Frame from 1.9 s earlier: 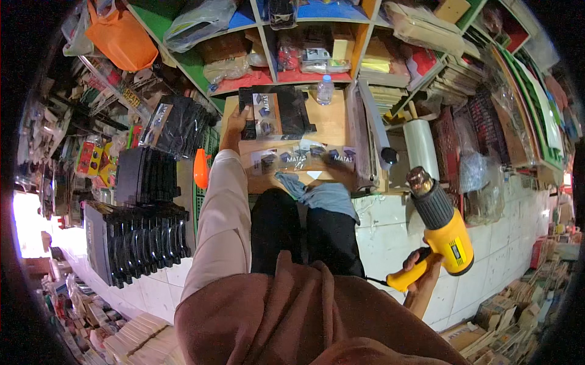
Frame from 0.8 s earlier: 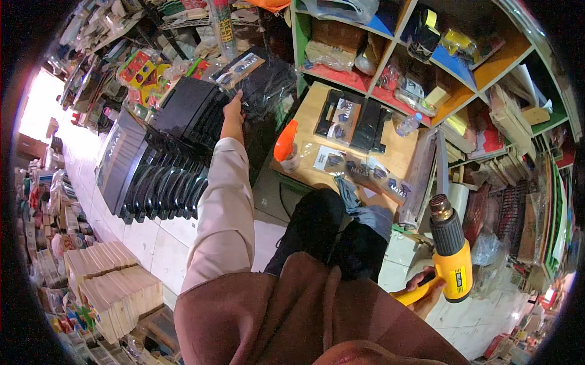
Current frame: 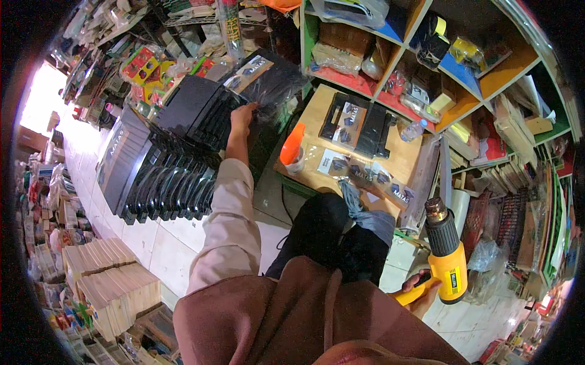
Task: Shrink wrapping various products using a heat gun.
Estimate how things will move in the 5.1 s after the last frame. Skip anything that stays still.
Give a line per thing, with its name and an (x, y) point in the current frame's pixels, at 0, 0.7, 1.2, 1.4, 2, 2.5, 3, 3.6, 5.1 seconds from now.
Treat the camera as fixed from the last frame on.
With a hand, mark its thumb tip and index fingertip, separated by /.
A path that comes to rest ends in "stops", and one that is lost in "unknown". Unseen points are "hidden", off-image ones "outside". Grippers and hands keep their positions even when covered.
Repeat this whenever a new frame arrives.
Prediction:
yellow heat gun: (447, 263) (444, 259) (448, 256) (447, 259) (385, 283) (445, 240) (400, 270) (398, 228) (428, 292)
black MATAS case in plastic film: (265, 82) (264, 75) (265, 84) (288, 121) (314, 137) (304, 156) (295, 148) (279, 158) (327, 164)
left hand: (256, 101)/(251, 111) (248, 75)/(247, 80) (216, 108)/(230, 99) (248, 154)/(276, 155) (282, 184)/(311, 182) (285, 206)/(297, 202) (280, 207)/(292, 200) (274, 212)/(292, 205) (272, 173)/(295, 164)
right hand: (444, 280)/(426, 272) (442, 282)/(421, 268) (439, 286)/(420, 260) (435, 296)/(421, 260) (374, 308)/(385, 291) (427, 268)/(420, 253) (390, 297)/(389, 284) (387, 249)/(381, 247) (417, 312)/(405, 295)

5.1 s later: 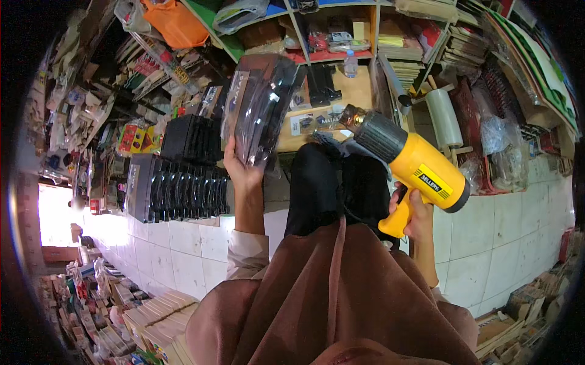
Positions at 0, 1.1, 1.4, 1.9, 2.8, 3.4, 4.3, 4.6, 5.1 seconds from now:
yellow heat gun: (416, 164) (400, 158) (373, 178) (399, 142) (434, 142) (413, 164) (379, 200) (412, 153) (363, 70)
black MATAS case in plastic film: (261, 108) (270, 109) (269, 105) (281, 118) (273, 135) (239, 152) (213, 152) (216, 150) (272, 173)
left hand: (232, 134)/(244, 122) (235, 132)/(244, 121) (241, 123)/(244, 112) (272, 143)/(260, 123) (240, 168)/(225, 145) (266, 149)/(283, 137) (255, 136)/(252, 119) (229, 153)/(236, 142) (252, 188)/(266, 176)
right hand: (416, 188)/(399, 182) (402, 181)/(398, 176) (383, 203)/(384, 192) (404, 180)/(405, 162) (432, 166)/(426, 160) (423, 193)/(408, 179) (392, 221)/(389, 210) (408, 185)/(402, 178) (353, 91)/(357, 93)

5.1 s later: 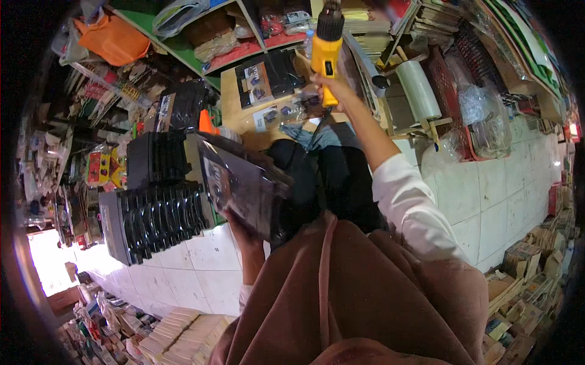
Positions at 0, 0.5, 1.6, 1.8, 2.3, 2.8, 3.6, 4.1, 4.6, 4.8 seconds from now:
yellow heat gun: (325, 53) (322, 69) stops
black MATAS case in plastic film: (242, 184) (286, 196) (274, 209) (278, 208) (284, 196) stops
left hand: (225, 207)/(238, 188) (258, 213)/(263, 211) (247, 230)/(261, 221) (254, 227)/(257, 222) (271, 200)/(238, 187) (307, 194)/(289, 170) (294, 194)/(278, 171) stops
right hand: (316, 77)/(320, 78) (320, 92)/(320, 87) (285, 128)/(286, 128) (282, 128)/(284, 126) (288, 99)/(290, 96) (295, 131)/(296, 126) (309, 140)/(308, 141) (302, 142)/(303, 142) (303, 129)/(304, 129) (288, 118)/(287, 116)

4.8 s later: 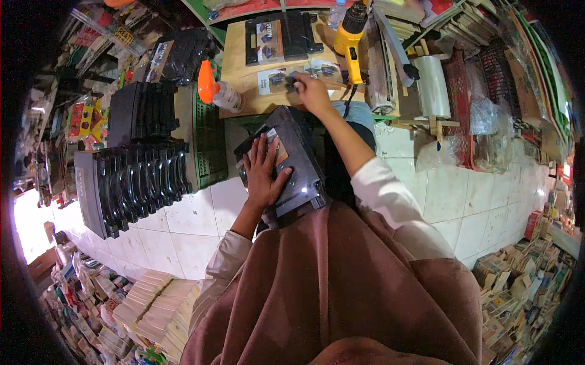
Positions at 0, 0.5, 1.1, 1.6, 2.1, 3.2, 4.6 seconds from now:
yellow heat gun: (348, 40) (348, 40) (348, 40) (348, 40) (348, 40) (348, 40) (378, 30)
right hand: (300, 84)/(299, 81) (296, 79)/(296, 73) (323, 42)/(323, 39) (325, 44)/(325, 41) (310, 42)/(311, 40) (260, 52)/(261, 48) (385, 59)/(370, 65)

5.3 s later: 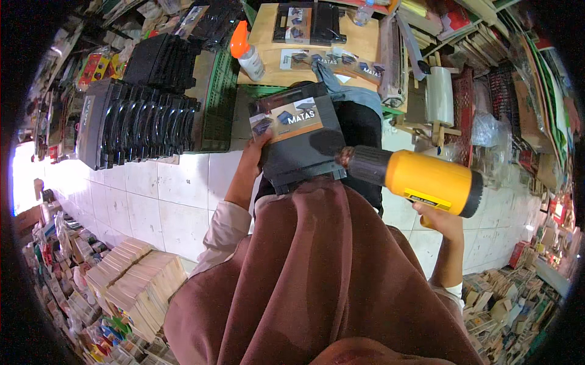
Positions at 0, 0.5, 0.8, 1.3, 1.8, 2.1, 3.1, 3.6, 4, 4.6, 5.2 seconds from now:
yellow heat gun: (413, 176) (408, 137) (419, 134) (434, 124) (407, 146) (389, 160) (365, 51) (381, 42) (490, 102) (482, 118) (384, 41)
black MATAS case in plastic film: (298, 137) (271, 110) (269, 103) (276, 82) (257, 48) (250, 31) (148, 116) (215, 96) (323, 51) (309, 16) (303, 15)
left hand: (270, 132)/(271, 129) (232, 118)/(238, 114) (224, 114)/(228, 108) (223, 92)/(226, 82) (203, 69)/(206, 59) (192, 56)/(205, 42) (186, 120)/(210, 86) (189, 127)/(205, 110) (286, 72)/(292, 67) (300, 26)/(297, 34) (323, 38)/(287, 33)
right hand: (418, 203)/(424, 191) (409, 170)/(415, 162) (418, 167)/(423, 159) (427, 160)/(431, 149) (400, 182)/(405, 165) (387, 195)/(391, 171) (363, 74)/(371, 63) (375, 60)/(384, 54) (470, 123)/(477, 119) (462, 137)/(463, 129) (375, 67)/(383, 63)

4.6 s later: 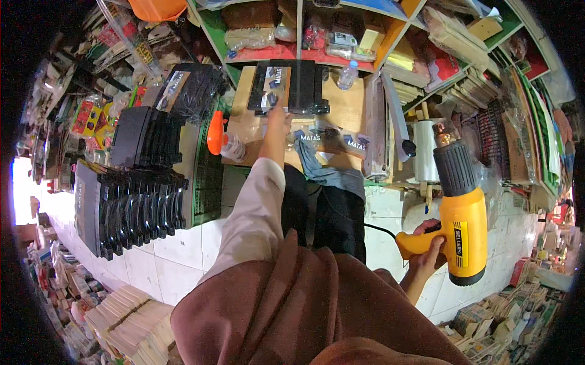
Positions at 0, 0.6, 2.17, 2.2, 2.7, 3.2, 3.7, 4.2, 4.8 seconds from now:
yellow heat gun: (462, 214) (366, 130) (345, 161) (339, 161) (411, 179) (394, 187) (384, 182) (390, 192) (366, 238)
black MATAS case in plastic film: (190, 90) (190, 90) (190, 90) (190, 90) (190, 90) (195, 94) (192, 90) (159, 80) (197, 136)
spray bottle with orange trigger: (224, 141) (224, 141) (238, 77) (237, 77) (243, 81) (243, 81) (243, 81) (243, 81) hidden
left hand: (283, 97)/(281, 103) (307, 110)/(270, 104) (254, 90)/(235, 83) (253, 91)/(233, 83) (197, 124)/(198, 128) (194, 113)/(198, 119) (189, 95)/(188, 108) (145, 99)/(140, 100) (212, 173)/(232, 154)
right hand: (438, 235)/(443, 219) (356, 162)/(364, 153) (338, 185)/(347, 175) (333, 186)/(342, 176) (393, 199)/(395, 194) (377, 208)/(381, 199) (370, 206)/(373, 198) (372, 221)/(373, 200) (365, 277)/(363, 242)

